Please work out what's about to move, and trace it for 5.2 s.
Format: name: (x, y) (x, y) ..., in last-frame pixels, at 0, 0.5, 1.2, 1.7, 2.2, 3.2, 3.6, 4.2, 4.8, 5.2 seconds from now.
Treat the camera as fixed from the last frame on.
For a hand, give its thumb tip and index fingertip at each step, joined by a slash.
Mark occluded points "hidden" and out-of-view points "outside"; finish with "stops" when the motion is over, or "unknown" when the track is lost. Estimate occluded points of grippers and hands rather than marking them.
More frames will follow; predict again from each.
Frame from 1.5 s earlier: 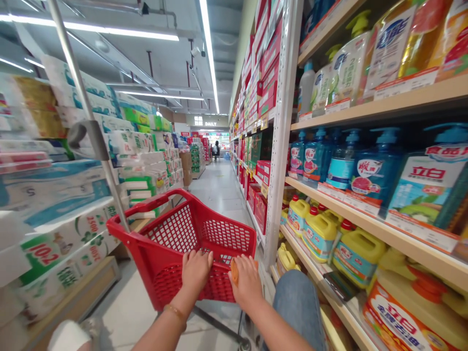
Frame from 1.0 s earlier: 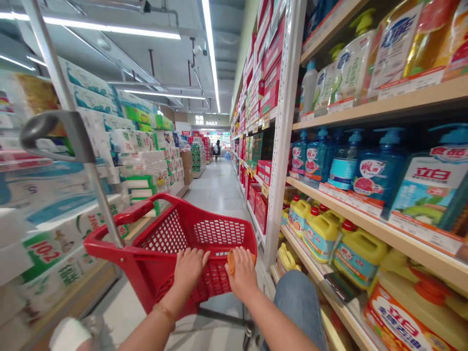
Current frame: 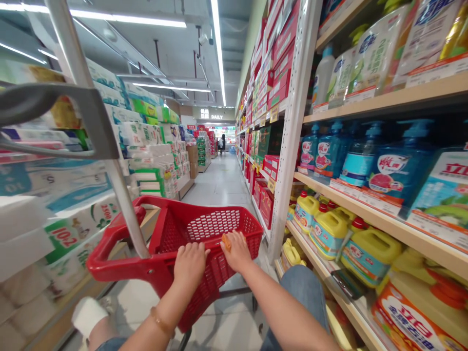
small red shopping cart: (194, 244) (196, 243) (206, 242) (204, 241) (200, 238) (202, 247) (204, 246) (209, 239) (213, 235) (214, 234)
orange cloth: (226, 242) (221, 244) (230, 232) (230, 231) (244, 249) (232, 241) (231, 227) (228, 218) (222, 226) (228, 235)
left hand: (207, 249)/(200, 253) (207, 254)/(210, 249) (174, 273)/(185, 264) (184, 260)/(184, 272) (219, 254)/(217, 267) (189, 236)/(187, 242) unknown
right hand: (224, 244)/(225, 235) (216, 246)/(216, 238) (226, 233)/(225, 236) (225, 227)/(222, 234) (235, 249)/(240, 228) (226, 245)/(232, 227) (224, 227)/(230, 225) (224, 220)/(227, 215) (218, 228)/(219, 219) (224, 236)/(223, 234)

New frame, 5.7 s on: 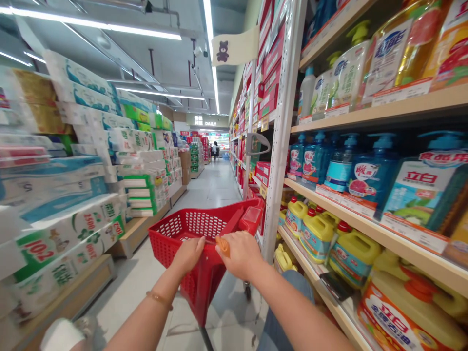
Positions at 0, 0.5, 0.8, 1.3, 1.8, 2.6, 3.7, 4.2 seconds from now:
small red shopping cart: (205, 244) (201, 249) (201, 249) (199, 250) (201, 245) (209, 242) (214, 237) (208, 238)
orange cloth: (222, 245) (222, 244) (216, 243) (212, 242) (205, 249) (206, 277) (235, 259) (238, 258)
left hand: (204, 241)/(206, 246) (201, 236)/(200, 246) (202, 238)/(202, 246) (198, 250)/(197, 254) (188, 268)/(187, 274) (192, 277)/(188, 292) (212, 271)/(211, 280) (220, 263)/(219, 269)
right hand: (220, 245)/(225, 246) (221, 247)/(224, 236) (221, 242)/(222, 232) (212, 243)/(213, 237) (202, 249)/(207, 250) (202, 277)/(211, 274) (231, 260)/(235, 264) (235, 258)/(235, 261)

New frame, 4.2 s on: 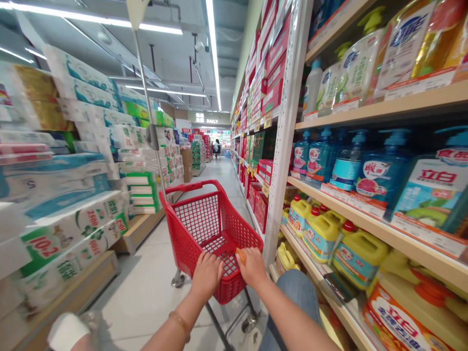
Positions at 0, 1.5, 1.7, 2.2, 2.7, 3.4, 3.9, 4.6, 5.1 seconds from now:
small red shopping cart: (211, 236) (194, 246) (194, 246) (200, 247) (201, 248) (205, 240) (197, 240) (194, 246) (196, 248)
orange cloth: (241, 255) (220, 251) (228, 249) (228, 240) (218, 246) (217, 245) (231, 251) (201, 251) (208, 237)
left hand: (223, 261)/(222, 266) (209, 245)/(202, 250) (201, 247)/(190, 249) (201, 253)/(197, 255) (172, 255)/(173, 246) (181, 253)/(179, 267) (192, 253)/(196, 253) (191, 244)/(194, 239) (194, 250)/(194, 246)
right hand: (238, 256)/(238, 259) (223, 250)/(226, 239) (224, 250)/(227, 237) (222, 242)/(222, 237) (213, 250)/(212, 243) (215, 242)/(210, 240) (226, 252)/(229, 231) (202, 256)/(206, 233) (208, 241)/(211, 225)

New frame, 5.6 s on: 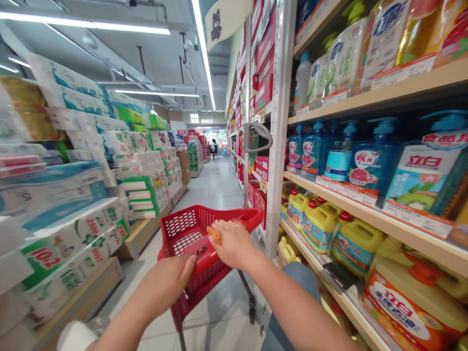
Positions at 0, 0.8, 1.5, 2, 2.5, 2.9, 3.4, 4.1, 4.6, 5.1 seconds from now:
small red shopping cart: (201, 249) (202, 246) (196, 248) (190, 254) (194, 250) (201, 248) (206, 245) (213, 241) (214, 236) (207, 237)
orange cloth: (214, 235) (206, 260) (217, 246) (223, 229) (212, 235) (213, 245) (206, 269) (223, 272) (234, 256) (242, 249)
left hand: (195, 256)/(195, 267) (206, 250)/(211, 253) (200, 239)/(202, 249) (200, 244)/(202, 252) (198, 258)/(196, 264) (196, 273)/(194, 279) (203, 289)/(200, 299) (199, 284)/(191, 288) (210, 272)/(204, 277) (220, 275)/(215, 273)
right hand: (211, 236)/(212, 226) (205, 263)/(206, 247) (215, 256)/(220, 232) (220, 235)/(224, 232) (211, 240)/(216, 239) (210, 247)/(213, 245) (206, 266)/(209, 261) (220, 274)/(222, 271) (231, 258)/(233, 257) (239, 250)/(241, 251)

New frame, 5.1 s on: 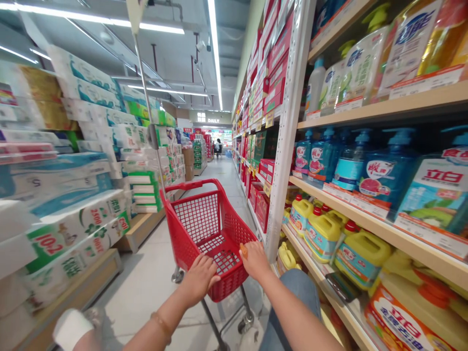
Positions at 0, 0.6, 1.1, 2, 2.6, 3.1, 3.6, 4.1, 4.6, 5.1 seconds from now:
small red shopping cart: (210, 236) (205, 238) (197, 241) (192, 245) (198, 242) (201, 244) (203, 236) (202, 237) (205, 238) (210, 238)
orange cloth: (244, 251) (237, 261) (229, 258) (215, 242) (213, 240) (208, 243) (209, 240) (229, 237) (225, 231) (233, 221)
left hand: (221, 275)/(216, 273) (226, 264)/(219, 260) (218, 253)/(213, 253) (204, 242)/(195, 247) (204, 244)/(202, 242) (174, 245)/(164, 256) (181, 243)/(177, 256) (204, 237)/(205, 243) (201, 224)/(198, 229) (194, 230)/(194, 228)
right hand: (241, 251)/(243, 252) (238, 258)/(237, 257) (231, 259)/(233, 248) (215, 242)/(216, 238) (211, 241)/(211, 238) (205, 245)/(205, 235) (205, 245)/(201, 233) (221, 238)/(228, 221) (218, 234)/(222, 225) (227, 223)/(232, 217)

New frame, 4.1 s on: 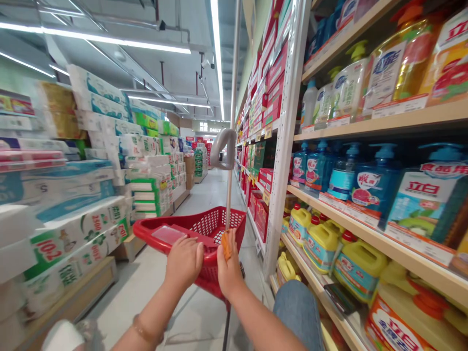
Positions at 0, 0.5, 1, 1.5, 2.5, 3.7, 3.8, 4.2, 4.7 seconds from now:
small red shopping cart: (201, 244) (204, 245) (209, 246) (211, 250) (211, 248) (203, 257) (205, 255) (211, 251) (214, 251)
orange cloth: (227, 245) (223, 239) (232, 229) (227, 228) (223, 242) (231, 240) (226, 240) (224, 241) (210, 257)
left hand: (203, 244)/(204, 250) (201, 232)/(197, 236) (194, 237)/(194, 236) (211, 238)/(208, 245) (216, 246)/(217, 248) (201, 249)/(201, 258) (204, 251)/(205, 258) (192, 263)/(189, 269) (187, 277)/(182, 292)
right hand: (220, 245)/(227, 228) (217, 241)/(221, 233) (225, 231)/(231, 225) (223, 227)/(226, 222) (219, 244)/(221, 236) (230, 243)/(233, 239) (227, 246)/(229, 240) (222, 247)/(224, 243) (212, 255)/(215, 251)

